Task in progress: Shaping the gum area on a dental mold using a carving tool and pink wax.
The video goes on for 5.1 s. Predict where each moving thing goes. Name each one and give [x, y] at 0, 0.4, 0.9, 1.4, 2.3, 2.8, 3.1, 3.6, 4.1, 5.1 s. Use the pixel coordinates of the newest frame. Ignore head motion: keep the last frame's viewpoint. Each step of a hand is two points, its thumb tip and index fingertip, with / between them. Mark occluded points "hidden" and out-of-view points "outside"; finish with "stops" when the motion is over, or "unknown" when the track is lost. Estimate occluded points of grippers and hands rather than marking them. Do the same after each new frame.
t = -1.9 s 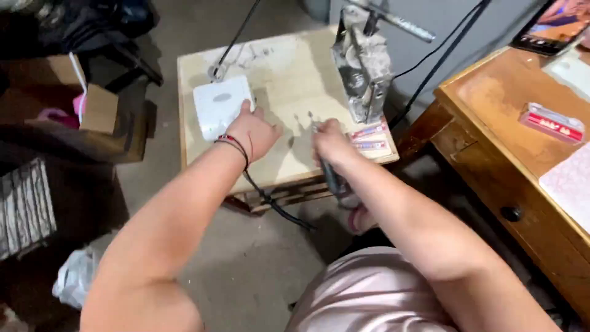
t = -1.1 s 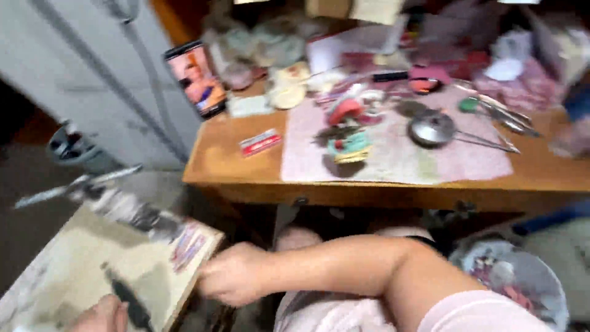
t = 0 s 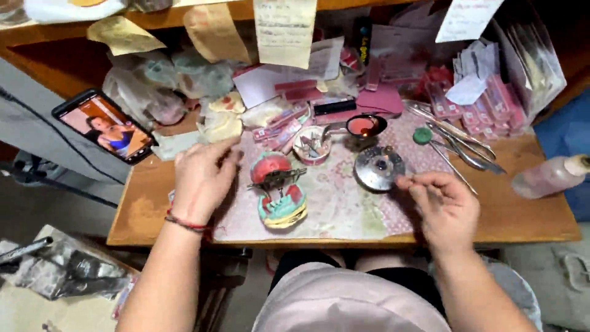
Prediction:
dental mold on hinged articulator: [278, 191] [281, 188] [313, 206] [337, 217] [346, 223] stops
left hand: [235, 157]/[237, 142] [283, 191]/[291, 144] [302, 189]/[299, 157] [320, 203]/[322, 173] [328, 211]/[327, 179] stops
right hand: [410, 185]/[416, 177] [437, 177]/[428, 168] [440, 178]/[427, 171] [437, 180]/[424, 174] stops

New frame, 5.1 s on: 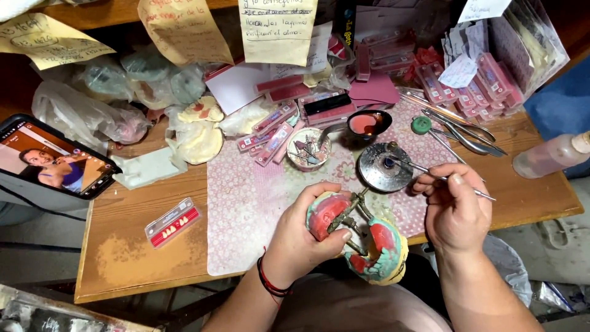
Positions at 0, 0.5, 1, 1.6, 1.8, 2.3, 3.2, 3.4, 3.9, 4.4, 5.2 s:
dental mold on hinged articulator: [358, 235] [359, 235] [349, 234] [348, 234] [348, 234] [348, 234] [357, 233] [357, 232] [352, 234] [349, 233] [346, 231]
metal wax carving tool: [443, 178] [446, 181] [381, 244] [377, 247] [379, 250] [378, 249] [440, 139] [432, 139] [405, 235] [396, 253] [382, 265]
right hand: [452, 177]/[435, 172] [453, 181]/[438, 175] [399, 270]/[369, 246] [387, 274]/[361, 250] [387, 272]/[362, 250] [387, 275]/[363, 251] [437, 132]/[424, 129] [433, 134]/[421, 130] [406, 246]/[388, 232] [396, 268]/[376, 249] [383, 289]/[364, 266]

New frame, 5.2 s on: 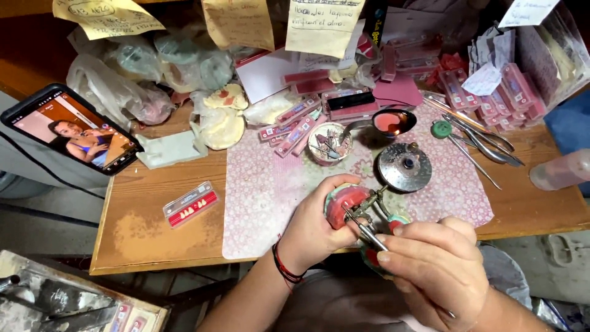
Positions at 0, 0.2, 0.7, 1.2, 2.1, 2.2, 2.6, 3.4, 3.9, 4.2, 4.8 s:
dental mold on hinged articulator: [363, 224] [364, 225] [365, 227] [370, 226] [220, 235] [200, 239] [164, 255] [302, 220] [327, 216] [327, 222] [329, 230]
metal wax carving tool: [396, 261] [408, 255] [412, 251] [469, 145] [452, 180] [458, 182] stops
small artificial tooth: hidden hidden hidden hidden hidden hidden hidden hidden [365, 190] [356, 198] [334, 217]
left hand: [366, 223]/[359, 185] [361, 222]/[359, 184] [361, 222]/[358, 183] [355, 215]/[349, 180] [204, 225]/[193, 194] [181, 233]/[171, 202] [144, 251]/[123, 213] [296, 205]/[298, 165] [314, 202]/[331, 168] [318, 217]/[337, 176] [328, 227]/[341, 185]
right hand: [401, 281]/[382, 258] [411, 266]/[394, 250] [416, 264]/[392, 243] [479, 140]/[465, 136] [444, 190]/[448, 183] [396, 204]/[398, 202] [244, 183]/[241, 178] [378, 193]/[373, 186] [371, 199]/[373, 188] [339, 214]/[335, 210] [336, 226]/[337, 226]

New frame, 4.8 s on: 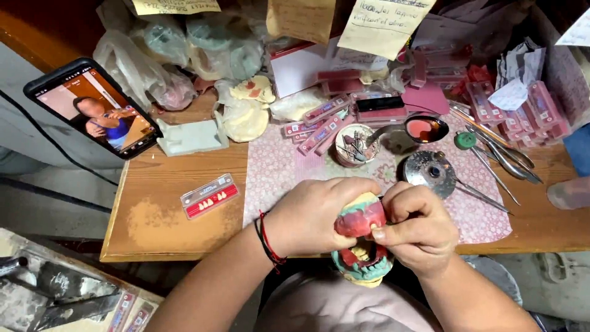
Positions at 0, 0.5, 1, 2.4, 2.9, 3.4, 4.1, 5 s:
dental mold on hinged articulator: [362, 238] [362, 242] [363, 245] [363, 247] [363, 247] [361, 229] [374, 237] [362, 211]
small artificial tooth: [373, 226] [374, 234] [375, 244] [376, 246] [377, 247] [370, 211] [381, 230] [358, 185]
left hand: [361, 234]/[378, 193] [368, 238]/[379, 200] [373, 245]/[381, 206] [365, 247]/[388, 202] [366, 248]/[388, 203] [369, 232]/[379, 177] [369, 230]/[394, 194] [339, 188]/[367, 163]
right hand: [375, 236]/[376, 235] [375, 243]/[376, 241] [380, 254]/[380, 248] [379, 248]/[379, 257] [386, 254]/[378, 256] [374, 283]/[382, 191] [373, 278]/[392, 206] [363, 239]/[377, 196]

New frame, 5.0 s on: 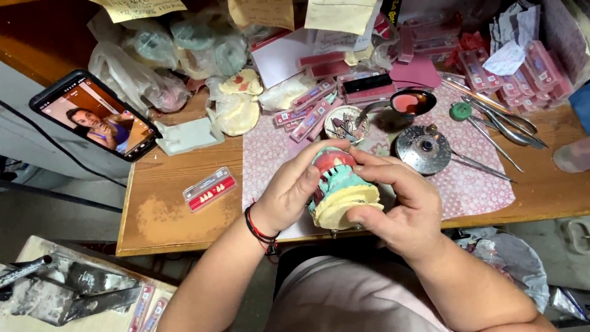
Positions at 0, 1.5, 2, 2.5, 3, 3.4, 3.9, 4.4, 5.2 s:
dental mold on hinged articulator: [343, 188] [342, 204] [342, 204] [342, 204] [341, 205] [351, 202] [354, 196] [352, 198] [380, 201]
metal wax carving tool: [481, 167] [481, 167] [481, 167] [481, 167] [481, 167] [481, 167] [487, 169] [481, 192] [479, 170]
small artificial tooth: [337, 163] [351, 208] [351, 208] [351, 206] [350, 206] [353, 190] [353, 174] [358, 171] [366, 166]
left hand: [316, 167]/[346, 142] [336, 212]/[368, 174] [336, 211]/[368, 174] [336, 210]/[368, 174] [337, 201]/[366, 173] [337, 178]/[361, 159] [360, 187]/[355, 150] [358, 177]/[359, 149] [384, 178]/[387, 150]
right hand: [346, 215]/[358, 172] [346, 239]/[360, 208] [347, 239]/[360, 209] [347, 240]/[360, 209] [348, 239]/[360, 208] [362, 236]/[372, 206] [468, 173]/[480, 172] [465, 180]/[471, 164] [480, 166]/[466, 158]

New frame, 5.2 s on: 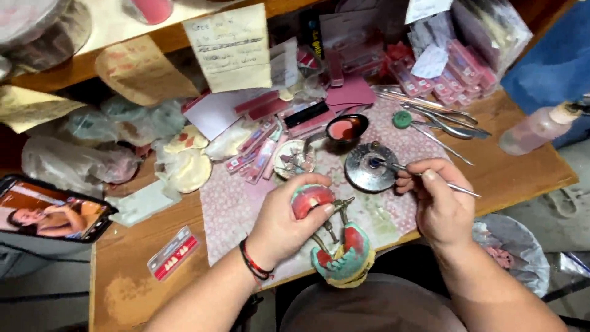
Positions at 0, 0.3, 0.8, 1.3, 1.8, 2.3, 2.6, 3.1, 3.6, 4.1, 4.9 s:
metal wax carving tool: [426, 178] [425, 206] [365, 254] [356, 256] [357, 261] [358, 261] [357, 259] [369, 247] [364, 257] [353, 263] [354, 264]
left hand: [333, 210]/[330, 181] [330, 210]/[329, 187] [325, 215]/[330, 189] [325, 214]/[330, 190] [326, 214]/[331, 190] [324, 215]/[331, 190] [323, 217]/[331, 190] [326, 216]/[330, 190] [326, 216]/[331, 191] [320, 216]/[330, 190] [321, 217]/[331, 190]
right hand: [426, 174]/[413, 168] [406, 201]/[398, 185] [333, 234]/[355, 245] [333, 240]/[346, 246] [330, 239]/[345, 248] [330, 237]/[347, 247] [328, 232]/[352, 246] [330, 221]/[357, 240] [329, 226]/[352, 241] [321, 227]/[350, 246] [325, 230]/[350, 247]

